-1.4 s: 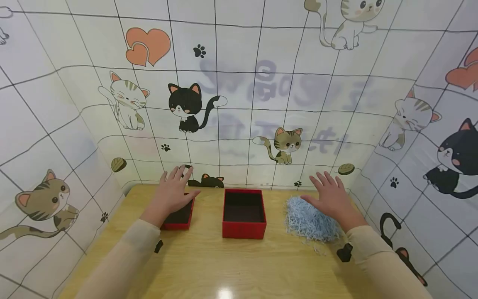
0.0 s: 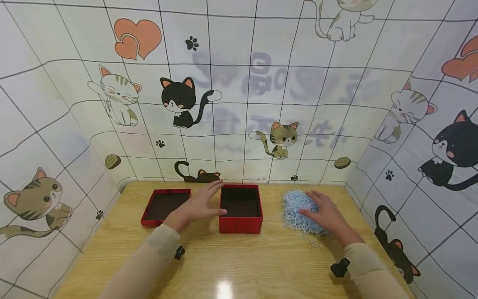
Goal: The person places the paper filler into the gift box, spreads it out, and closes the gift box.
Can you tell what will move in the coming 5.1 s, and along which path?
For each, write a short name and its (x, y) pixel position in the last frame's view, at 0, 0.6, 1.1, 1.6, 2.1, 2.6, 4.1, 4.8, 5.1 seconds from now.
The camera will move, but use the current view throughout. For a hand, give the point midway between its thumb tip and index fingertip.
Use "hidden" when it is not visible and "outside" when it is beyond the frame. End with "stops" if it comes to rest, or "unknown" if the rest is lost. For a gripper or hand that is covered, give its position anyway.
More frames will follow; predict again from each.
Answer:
light blue shredded paper filler: (306, 213) (306, 212) (307, 212) (307, 212) (307, 213) (306, 212) (302, 196) (293, 185) (285, 182)
right hand: (306, 202) (301, 206) (302, 207) (303, 207) (303, 208) (304, 207) (311, 193) (302, 182) (294, 179)

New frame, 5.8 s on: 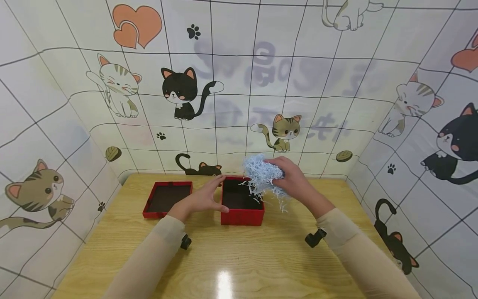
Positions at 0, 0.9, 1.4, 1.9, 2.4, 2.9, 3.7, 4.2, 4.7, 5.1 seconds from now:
light blue shredded paper filler: (263, 175) (239, 188) (236, 192) (236, 192) (240, 194) (239, 196) (241, 196) stops
right hand: (271, 172) (243, 185) (237, 191) (237, 193) (238, 189) (231, 199) (242, 186) (262, 182) (261, 187) (261, 187)

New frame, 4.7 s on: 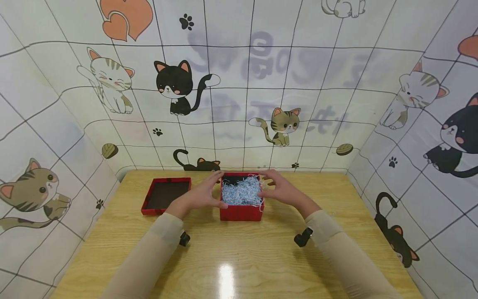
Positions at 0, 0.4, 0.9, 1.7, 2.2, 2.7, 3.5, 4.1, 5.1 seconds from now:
right hand: (260, 182) (260, 182) (259, 182) (239, 191) (236, 193) (240, 188) (260, 189) (262, 199) (262, 204)

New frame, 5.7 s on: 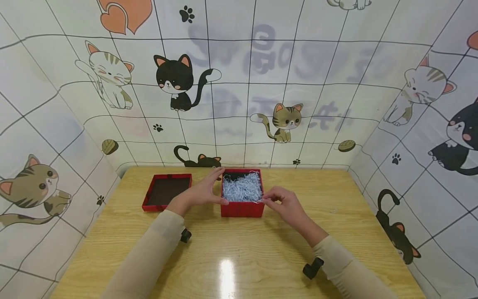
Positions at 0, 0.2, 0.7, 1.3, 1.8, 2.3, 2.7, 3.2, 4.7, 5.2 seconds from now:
right hand: (265, 200) (263, 197) (250, 192) (240, 193) (235, 191) (234, 190) (238, 188) (236, 195) stops

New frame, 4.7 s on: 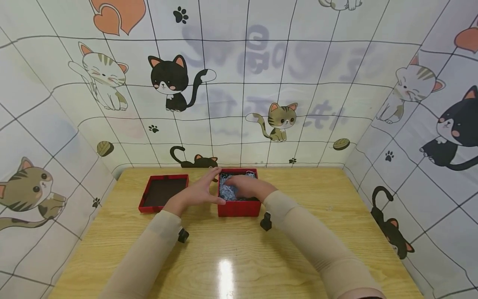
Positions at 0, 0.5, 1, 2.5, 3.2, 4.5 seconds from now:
right hand: (232, 192) (231, 191) (230, 191) (280, 181) (311, 189) (332, 210)

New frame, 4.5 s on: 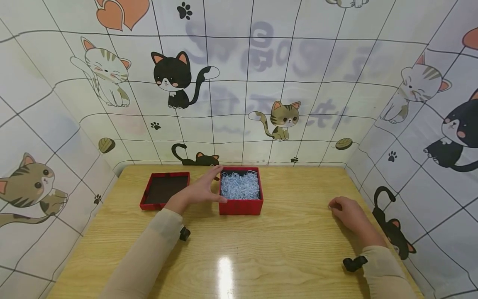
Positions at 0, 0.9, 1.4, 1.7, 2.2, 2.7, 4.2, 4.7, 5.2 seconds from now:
single light blue paper strand: (329, 208) (296, 183) (274, 172) (259, 168) (244, 169) hidden hidden hidden hidden
right hand: (334, 209) (301, 184) (281, 174) (268, 170) (250, 169) (240, 174) (228, 187) (234, 184) (233, 188)

